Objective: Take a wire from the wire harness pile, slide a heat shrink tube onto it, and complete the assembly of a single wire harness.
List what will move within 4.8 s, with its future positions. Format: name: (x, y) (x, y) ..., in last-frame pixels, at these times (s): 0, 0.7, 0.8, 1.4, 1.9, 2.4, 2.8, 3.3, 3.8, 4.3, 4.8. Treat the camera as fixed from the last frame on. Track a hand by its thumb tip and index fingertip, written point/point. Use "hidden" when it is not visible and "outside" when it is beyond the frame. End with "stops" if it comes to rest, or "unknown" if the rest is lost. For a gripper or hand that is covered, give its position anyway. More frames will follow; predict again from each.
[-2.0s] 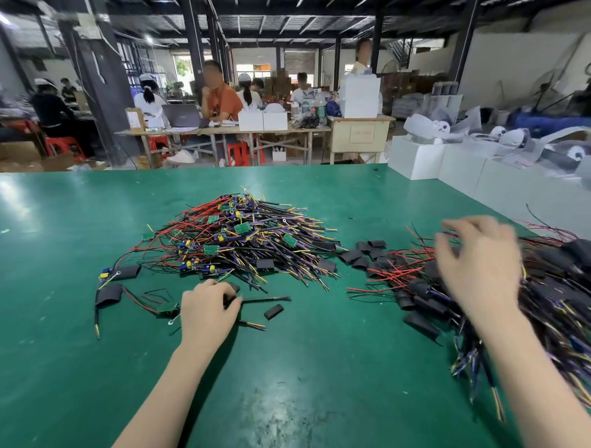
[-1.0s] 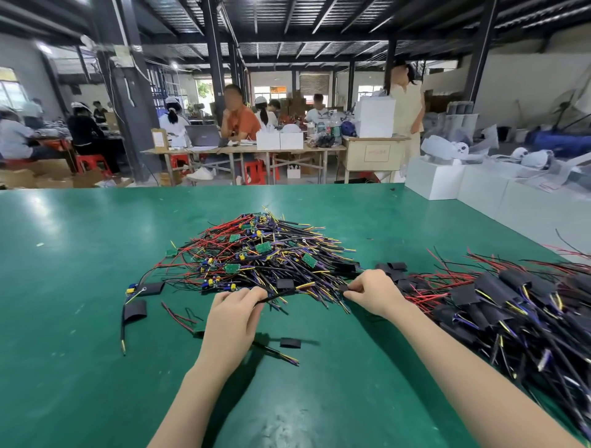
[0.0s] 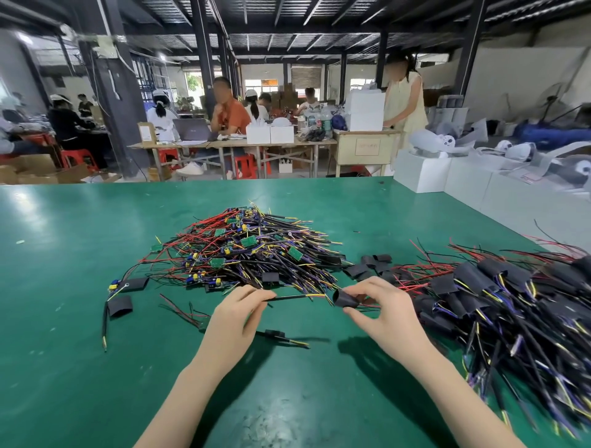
wire harness with green circuit board: (264, 299) (281, 319) (280, 320) (291, 323) (294, 304) (300, 301) (297, 313) (300, 317) (300, 320) (297, 324) (299, 326)
black heat shrink tube: (344, 298) (324, 321) (329, 323) (318, 323) (324, 303) (331, 300) (321, 315) (324, 320) (323, 324) (320, 328) (319, 326)
wire harness with ring terminal: (205, 326) (205, 326) (205, 326) (278, 328) (278, 301) (287, 342) stops
left hand: (262, 304)/(274, 297) (301, 319)/(306, 291) (276, 310)/(290, 293) (281, 328)/(284, 317) (280, 302)/(280, 302) (293, 316)/(289, 300) (295, 324)/(297, 307) (303, 324)/(306, 308) (302, 328)/(307, 312) (298, 331)/(303, 319) (308, 334)/(300, 324)
right hand: (348, 311)/(344, 295) (324, 332)/(320, 316) (328, 327)/(323, 313) (316, 330)/(311, 316) (324, 308)/(322, 293) (331, 306)/(329, 288) (320, 323)/(315, 303) (322, 328)/(315, 311) (320, 335)/(312, 319) (317, 338)/(310, 321) (316, 337)/(308, 313)

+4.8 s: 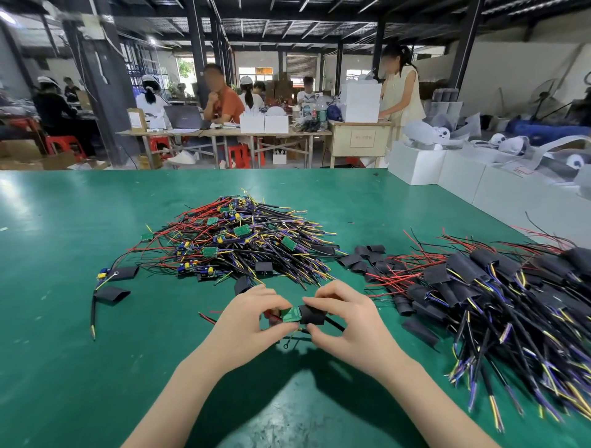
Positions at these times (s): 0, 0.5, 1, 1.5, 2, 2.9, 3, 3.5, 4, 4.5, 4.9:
wire harness with green circuit board: (292, 315) (294, 314) (299, 312) (302, 314) (289, 311) (300, 299) (302, 299) (303, 301) (405, 226) hidden hidden
black heat shrink tube: (312, 315) (313, 317) (318, 316) (318, 318) (302, 312) (309, 297) (310, 298) (305, 301) (405, 226) hidden hidden
left hand: (301, 322)/(293, 313) (298, 320)/(299, 306) (295, 317)/(297, 305) (299, 318)/(300, 309) (281, 294)/(280, 320) (290, 299)/(298, 307) (292, 301)/(296, 302) (300, 300)/(299, 300) (263, 278)/(273, 279) (261, 284)/(269, 286) (262, 290)/(269, 292)
right hand: (309, 325)/(302, 302) (311, 329)/(303, 305) (314, 326)/(305, 305) (309, 328)/(307, 307) (306, 323)/(299, 299) (317, 306)/(318, 284) (315, 308)/(313, 289) (306, 318)/(303, 305) (413, 238)/(422, 230) (443, 240)/(444, 227) (352, 269)/(359, 262)

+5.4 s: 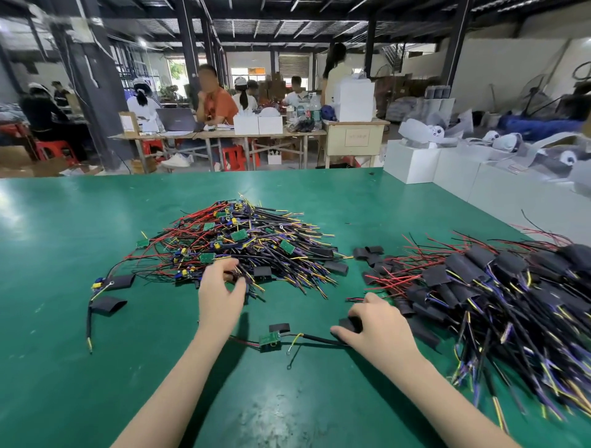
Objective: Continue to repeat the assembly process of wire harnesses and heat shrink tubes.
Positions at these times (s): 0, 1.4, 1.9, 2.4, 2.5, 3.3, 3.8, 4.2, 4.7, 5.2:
wire harness with green circuit board: (233, 275) (248, 306) (251, 310) (252, 312) (253, 312) (277, 327) (277, 335) (284, 332) (292, 330) (295, 327)
black heat shrink tube: (350, 325) (354, 331) (358, 333) (356, 326) (355, 312) (320, 330) (327, 327) (321, 328) (317, 331) (318, 333)
left hand: (239, 278)/(238, 260) (259, 301)/(265, 305) (262, 303)/(268, 309) (263, 306)/(270, 311) (264, 307)/(271, 311) (289, 326)/(294, 326) (286, 346)/(284, 339) (282, 341)/(279, 330) (293, 342)/(289, 319) (294, 336)/(302, 320)
right hand: (330, 327)/(353, 323) (349, 335)/(344, 311) (348, 333)/(359, 327) (356, 332)/(355, 324) (357, 322)/(353, 313) (322, 342)/(319, 327) (327, 337)/(327, 323) (320, 339)/(319, 325) (319, 342)/(314, 324) (320, 344)/(316, 331)

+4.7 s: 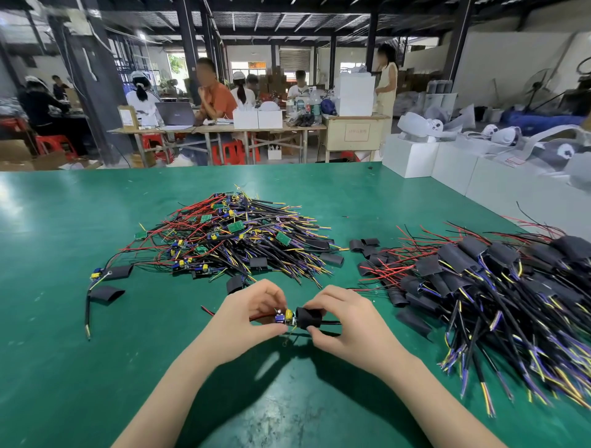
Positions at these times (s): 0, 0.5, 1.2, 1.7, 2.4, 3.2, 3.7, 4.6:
wire harness with green circuit board: (284, 317) (287, 314) (292, 314) (298, 316) (304, 323) (396, 243) hidden hidden
black heat shrink tube: (308, 318) (309, 320) (313, 316) (312, 317) (308, 323) (396, 243) hidden hidden
left hand: (286, 329)/(282, 307) (286, 323)/(294, 307) (291, 324)/(298, 308) (291, 325)/(298, 308) (290, 327)/(292, 317) (263, 295)/(270, 291) (262, 302)/(270, 300) (239, 264)/(269, 234)
right hand: (311, 329)/(306, 311) (312, 331)/(308, 319) (311, 329)/(305, 309) (310, 329)/(301, 311) (306, 326)/(301, 314) (386, 253)/(395, 234) (364, 273)/(369, 264) (416, 314)/(404, 300)

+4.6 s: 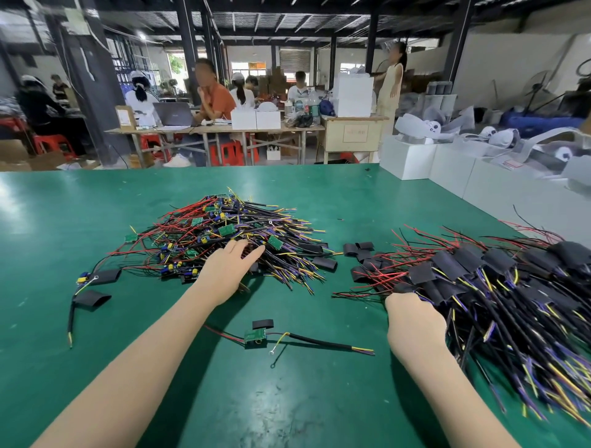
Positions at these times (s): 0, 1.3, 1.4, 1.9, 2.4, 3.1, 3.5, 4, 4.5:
black heat shrink tube: hidden (385, 331) (384, 330) (362, 321) (357, 320) (356, 315) (358, 305) stops
wire harness with green circuit board: hidden hidden hidden hidden (226, 245) (207, 246) (165, 217) (195, 288) (199, 295)
wire harness with purple and yellow leads: hidden (237, 269) (238, 269) (260, 293) (211, 300) (230, 311) stops
left hand: (229, 268)/(260, 238) (235, 254)/(236, 257) (235, 250)/(235, 254) (265, 297)/(270, 286) (237, 243)/(243, 236) (226, 238)/(228, 236) (190, 198)/(202, 203) (205, 278)/(217, 287) (208, 285)/(220, 293)
right hand: (409, 321)/(397, 307) (378, 324)/(391, 303) (374, 323)/(391, 305) (376, 325)/(376, 325) (367, 329)/(367, 325) (370, 321)/(368, 320) (359, 303)/(353, 297) (260, 314)/(268, 312) (324, 272)/(342, 276)

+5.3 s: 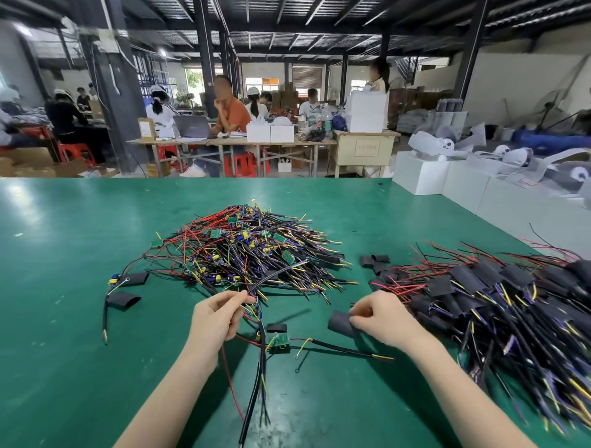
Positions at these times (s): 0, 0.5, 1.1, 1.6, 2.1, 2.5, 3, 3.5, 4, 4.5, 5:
wire harness with green circuit board: (233, 301) (240, 305) (242, 304) (247, 314) (264, 318) (288, 312) stops
wide black heat shrink tube: (343, 324) (337, 317) (351, 283) (344, 298) (320, 318) (325, 301) (318, 314) (316, 315) (316, 313) (314, 317) (310, 320)
left hand: (244, 292)/(254, 302) (249, 296)/(259, 306) (253, 297)/(261, 308) (261, 306)/(265, 320) (281, 317)/(289, 321) (277, 323)/(281, 314) (276, 314)/(280, 310) (283, 315)/(285, 310) (283, 311)/(287, 310) (284, 320)/(285, 307) (286, 320)/(291, 306)
right hand: (354, 319)/(348, 319) (339, 325)/(342, 317) (354, 294)/(353, 280) (353, 311)/(350, 292) (324, 330)/(324, 314) (331, 313)/(332, 297) (322, 324)/(318, 309) (321, 325)/(320, 309) (320, 324)/(319, 306) (317, 329)/(314, 313) (312, 332)/(308, 313)

